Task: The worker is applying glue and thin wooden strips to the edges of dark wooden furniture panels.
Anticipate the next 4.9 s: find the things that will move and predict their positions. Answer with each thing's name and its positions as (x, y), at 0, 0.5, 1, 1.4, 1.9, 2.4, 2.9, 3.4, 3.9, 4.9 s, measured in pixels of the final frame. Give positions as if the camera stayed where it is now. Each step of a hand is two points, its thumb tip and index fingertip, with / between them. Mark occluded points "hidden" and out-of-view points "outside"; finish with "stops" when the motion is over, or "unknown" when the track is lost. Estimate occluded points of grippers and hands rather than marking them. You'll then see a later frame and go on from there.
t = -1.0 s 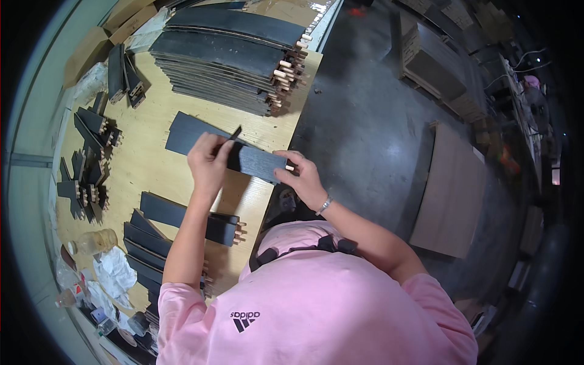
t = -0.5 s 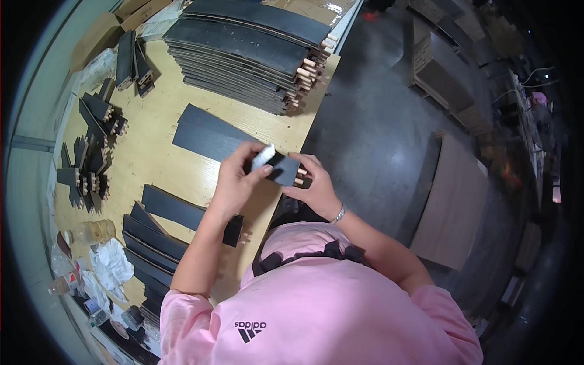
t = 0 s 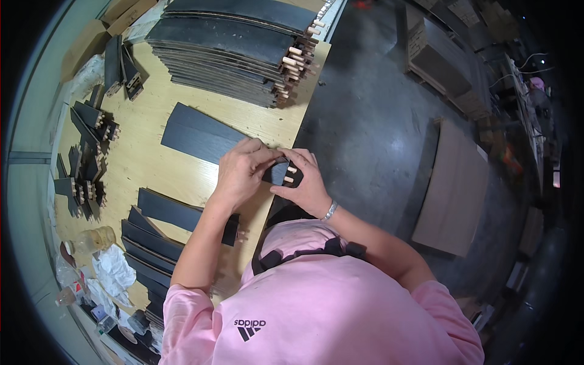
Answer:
small black sanding pad: (266, 170) (267, 171) (265, 166) (264, 167) (263, 164) (283, 163) (269, 168) (270, 165) (271, 166) (251, 156)
left hand: (275, 161)/(278, 154) (274, 160)/(276, 155) (268, 162)/(271, 156) (262, 162)/(267, 156) (263, 162)/(262, 156) (279, 175)/(278, 173) (266, 163)/(266, 160) (265, 162)/(265, 161) (265, 162)/(266, 161) (250, 148)/(245, 152)
right hand: (274, 190)/(282, 150) (273, 188)/(281, 156) (269, 186)/(274, 150) (266, 186)/(271, 152) (267, 184)/(271, 150) (276, 186)/(279, 154) (267, 183)/(269, 152) (263, 176)/(267, 146) (263, 179)/(268, 147) (264, 152)/(265, 149)

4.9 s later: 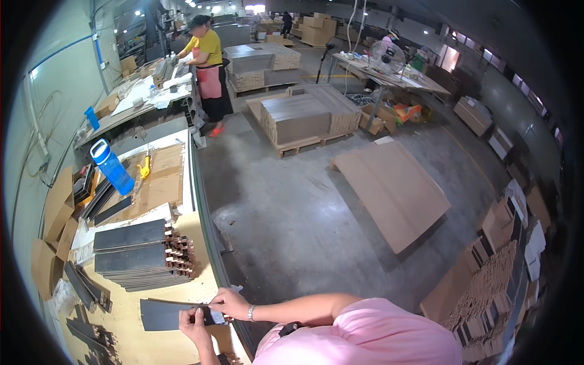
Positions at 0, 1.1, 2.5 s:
right hand: (211, 308)/(211, 305) (228, 292)/(234, 296) (209, 312)/(215, 315)

